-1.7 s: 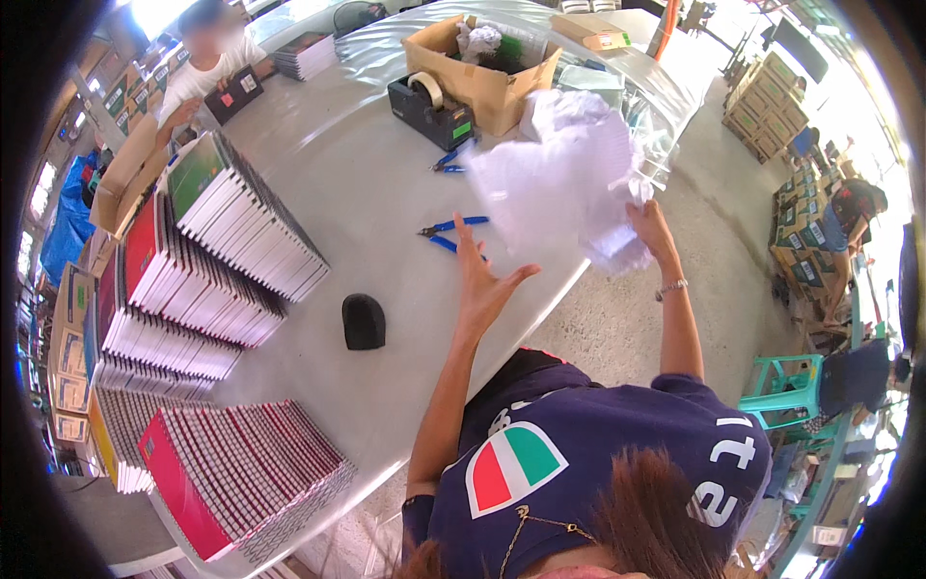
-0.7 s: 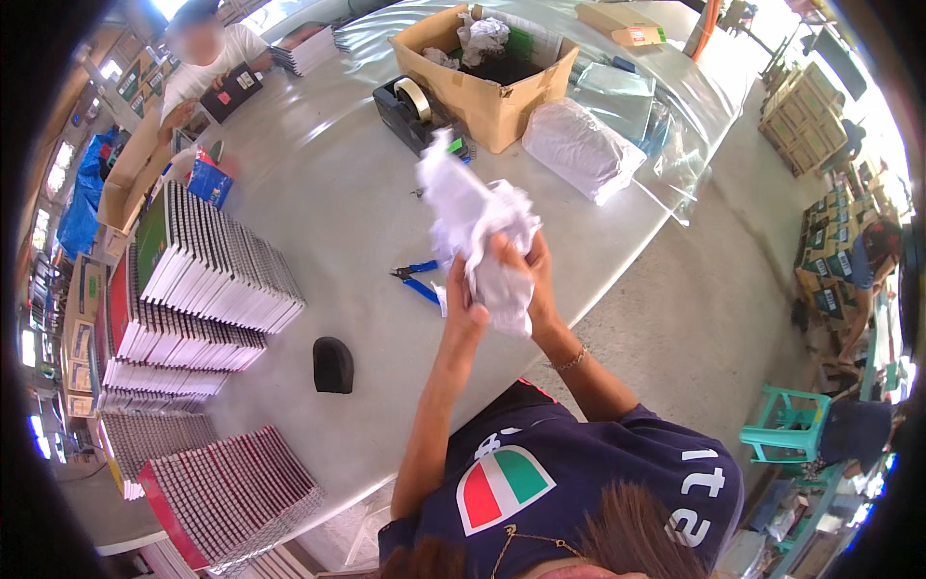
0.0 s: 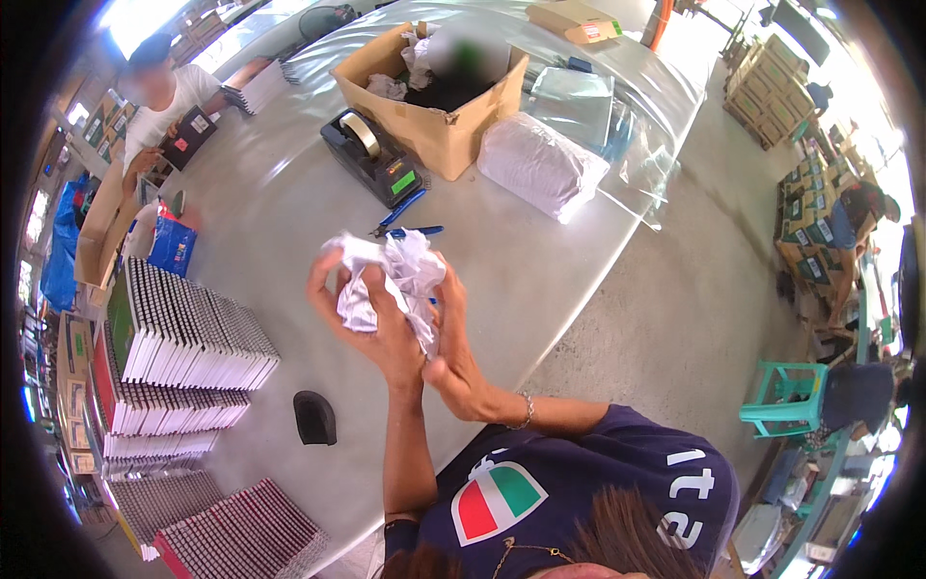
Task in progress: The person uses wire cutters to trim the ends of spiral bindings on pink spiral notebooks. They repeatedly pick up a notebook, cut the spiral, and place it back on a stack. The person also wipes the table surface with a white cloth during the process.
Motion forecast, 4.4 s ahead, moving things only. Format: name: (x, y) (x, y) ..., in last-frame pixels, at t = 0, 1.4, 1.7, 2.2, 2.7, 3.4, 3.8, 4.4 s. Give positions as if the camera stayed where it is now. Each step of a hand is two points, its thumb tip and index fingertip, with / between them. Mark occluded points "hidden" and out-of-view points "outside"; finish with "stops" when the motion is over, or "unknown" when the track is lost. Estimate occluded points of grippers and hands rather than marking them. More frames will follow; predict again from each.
crumpled white paper: (391, 282) (392, 88) stops
blue-handled wire cutters: (415, 234) (415, 234) (415, 234) (415, 234) (338, 331) (252, 455) (255, 439) (286, 368)
small black rounded object: (314, 417) (314, 417) (314, 417) (334, 345) (344, 485) stops
stack of pink spiral notebooks: (243, 538) (243, 538) (243, 538) (243, 538) (243, 538) (236, 521) (228, 500) (227, 435)
left hand: (382, 273)/(357, 256) (483, 282)/(454, 246) (396, 369)/(357, 343) (372, 334)/(335, 321) outside (308, 538)/(295, 533) (298, 524)/(283, 514) (293, 478)/(279, 464)
right hand: (423, 357)/(431, 264) (453, 183)/(443, 179) (446, 43)/(437, 24) (438, 255)/(454, 205) (354, 327)/(336, 323) (267, 468)/(266, 460) (276, 453)/(269, 444) (295, 392)/(291, 376)

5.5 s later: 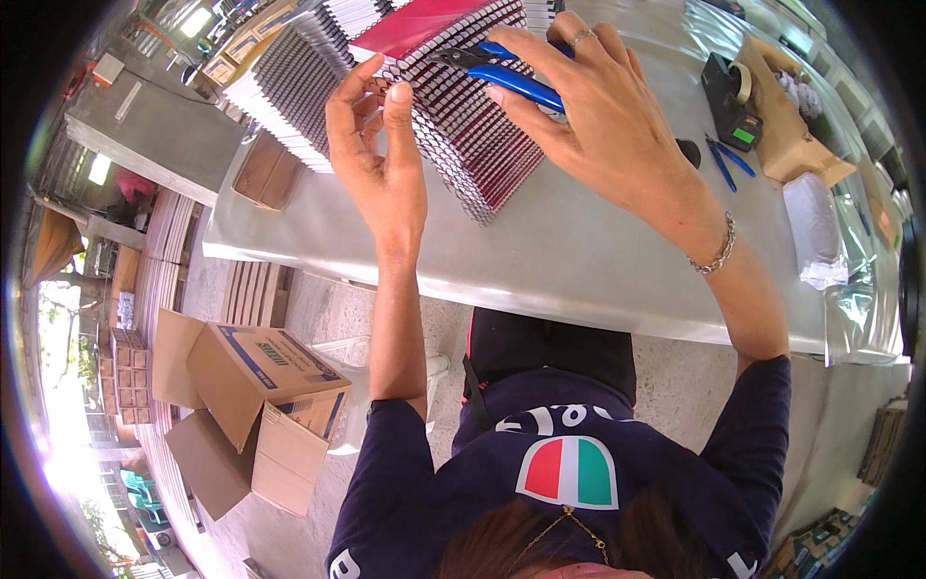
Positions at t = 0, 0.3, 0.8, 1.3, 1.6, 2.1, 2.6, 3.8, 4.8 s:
blue-handled wire cutters: (499, 68) (507, 59) (492, 71) (486, 81) (496, 82) (482, 89) (498, 91) (498, 92) (488, 103)
bunch of black spiral wire offcuts: hidden hidden hidden hidden (392, 102) (384, 104) (376, 111) (385, 118) (391, 124)
left hand: (403, 85)/(382, 64) (405, 82)/(391, 63) (388, 80)/(381, 60) (387, 79)/(384, 63) (349, 90)/(370, 71) (402, 84)/(397, 82) (389, 93)/(379, 78) (399, 102)/(394, 93) (407, 106)/(400, 99)
right hand: (502, 96)/(513, 31) (503, 106)/(529, 31) (489, 105)/(521, 38) (481, 105)/(516, 60) (494, 112)/(530, 44) (481, 116)/(506, 67) (496, 121)/(528, 61) (493, 120)/(520, 57) (482, 131)/(507, 82)

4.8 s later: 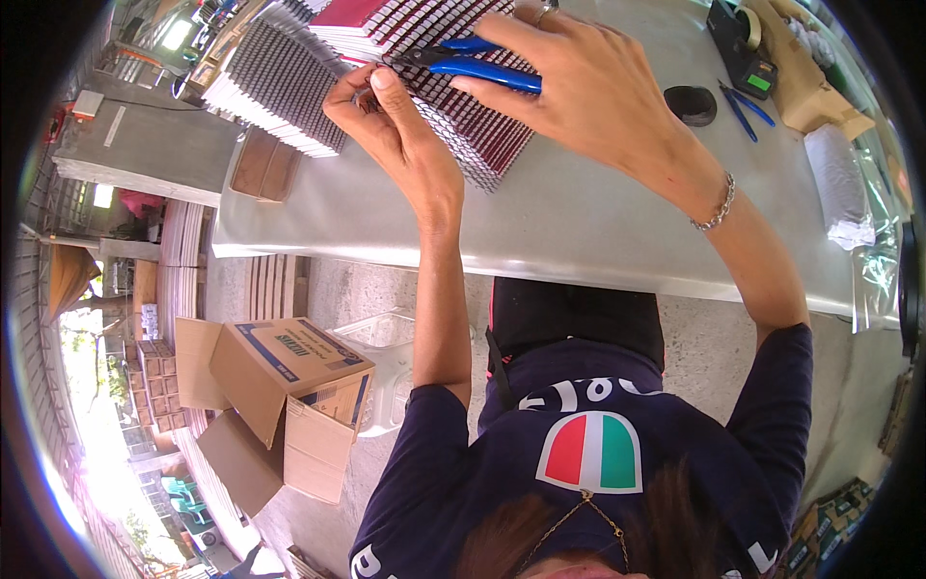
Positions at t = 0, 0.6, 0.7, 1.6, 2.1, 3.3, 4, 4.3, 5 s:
blue-handled wire cutters: (466, 61) (474, 66) (467, 68) (495, 76) (477, 85) (486, 100) (501, 106) stops
bunch of black spiral wire offcuts: (366, 100) (378, 107) (378, 106) (385, 115) (396, 117) (402, 124) (405, 130) (413, 134) (423, 140)
left hand: (378, 78)/(373, 72) (386, 83)/(379, 73) (389, 85)/(387, 75) (393, 97)/(391, 90) (402, 100)/(401, 93) (411, 108)/(409, 100) (413, 112)/(413, 105) (418, 117)/(414, 105) (427, 123)/(427, 112)
right hand: (466, 93)/(488, 37) (473, 100)/(491, 41) (468, 100)/(489, 52) (488, 109)/(509, 62) (480, 111)/(494, 59) (482, 132)/(502, 88) (491, 134)/(509, 91) (500, 129)/(511, 80) (501, 140)/(515, 96)

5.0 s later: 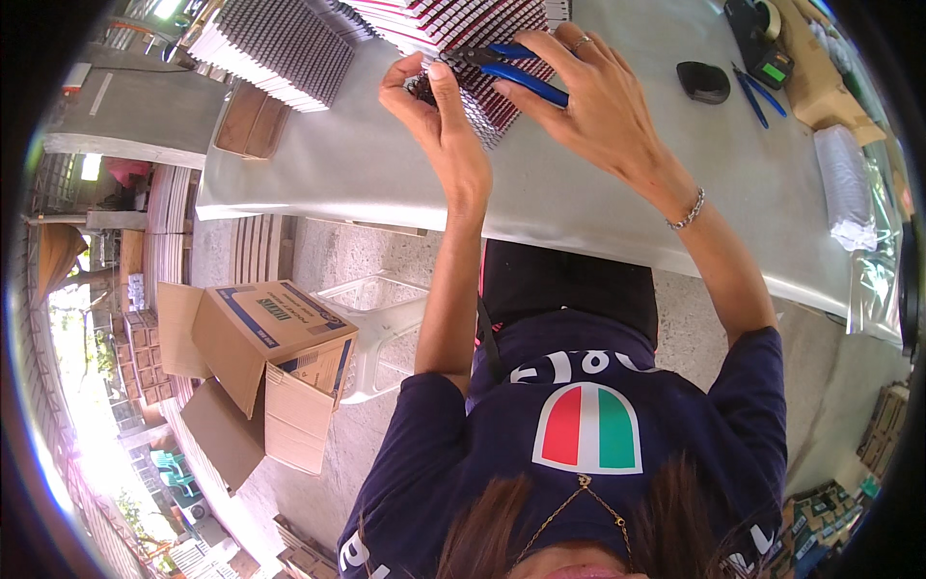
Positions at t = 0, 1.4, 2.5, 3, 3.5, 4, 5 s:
blue-handled wire cutters: (506, 64) (522, 77) (531, 77) (510, 90) (515, 93) (527, 93) (523, 105)
bunch of black spiral wire offcuts: (420, 88) (420, 98) (431, 99) (428, 99) (437, 104) (426, 110) (437, 113)
left hand: (426, 69)/(425, 60) (425, 78)/(416, 70) (444, 83)/(438, 76) (442, 84)/(434, 79) (454, 87)/(438, 80) (429, 91)/(424, 83) (453, 95)/(444, 90)
right hand: (505, 91)/(523, 48) (514, 104)/(532, 50) (520, 102)/(539, 62) (500, 112)/(520, 82) (513, 118)/(526, 62) (519, 118)/(540, 73) (506, 124)/(527, 96)

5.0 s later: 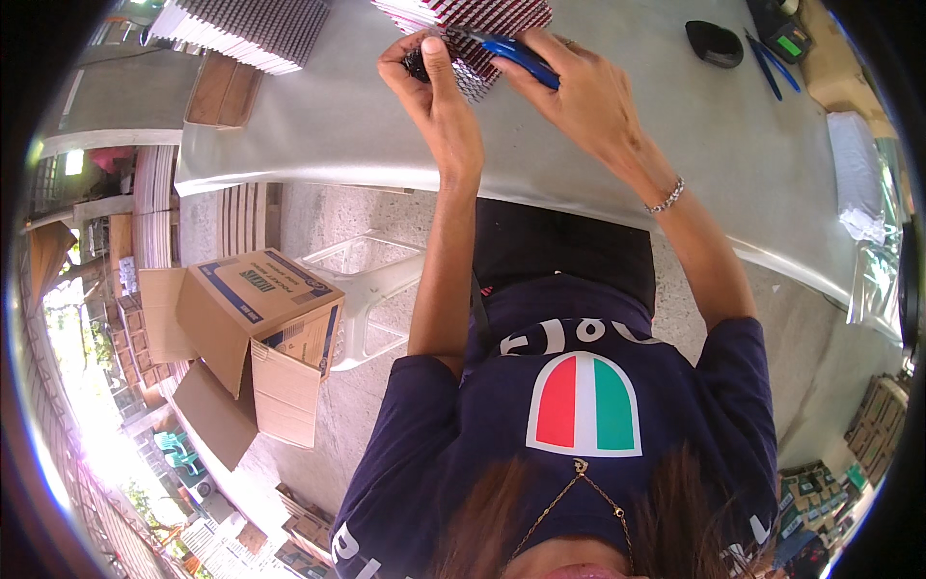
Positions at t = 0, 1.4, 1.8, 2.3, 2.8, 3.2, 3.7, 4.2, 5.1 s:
blue-handled wire cutters: (514, 54) (514, 55) (524, 61) (523, 70) (520, 65) (525, 76) stops
bunch of black spiral wire offcuts: (415, 64) (437, 75) (448, 77) (437, 80) (446, 82) stops
left hand: (432, 43)/(423, 39) (459, 52)/(438, 45) (407, 58)/(426, 49) (456, 60)/(442, 54) (469, 62)/(450, 53) (466, 62)/(452, 56) (466, 65)/(454, 60) (476, 68)/(463, 60) (467, 69)/(452, 62)
right hand: (495, 74)/(518, 44) (506, 76)/(523, 36) (511, 86)/(532, 47) (508, 89)/(532, 67) (513, 88)/(533, 48) (513, 90)/(537, 81) (512, 95)/(532, 70) (519, 97)/(536, 55) (513, 98)/(533, 72)

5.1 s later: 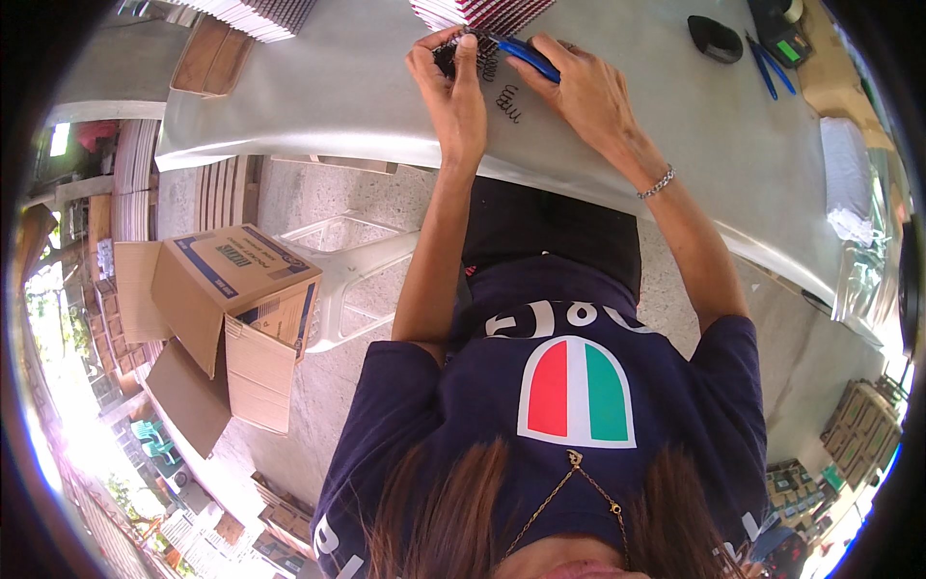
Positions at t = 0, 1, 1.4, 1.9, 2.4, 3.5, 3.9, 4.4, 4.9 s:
blue-handled wire cutters: (521, 54) (525, 61) (533, 61) (535, 60) (533, 63) (528, 65) (540, 64) (534, 65) (532, 65)
bunch of black spiral wire offcuts: (446, 58) (450, 62) (455, 67) stops
left hand: (468, 40)/(453, 33) (481, 45)/(460, 38) (484, 53)/(451, 40) (486, 56)/(463, 47) (485, 56)/(461, 46) (488, 60)/(466, 48) (480, 61)/(462, 55) stops
right hand: (512, 72)/(534, 49) (513, 72)/(535, 50) (521, 78)/(547, 49) (526, 76)/(545, 43) (522, 74)/(544, 55) (523, 78)/(540, 51) (533, 81)/(555, 59) (527, 83)/(546, 50) (524, 81)/(546, 49)

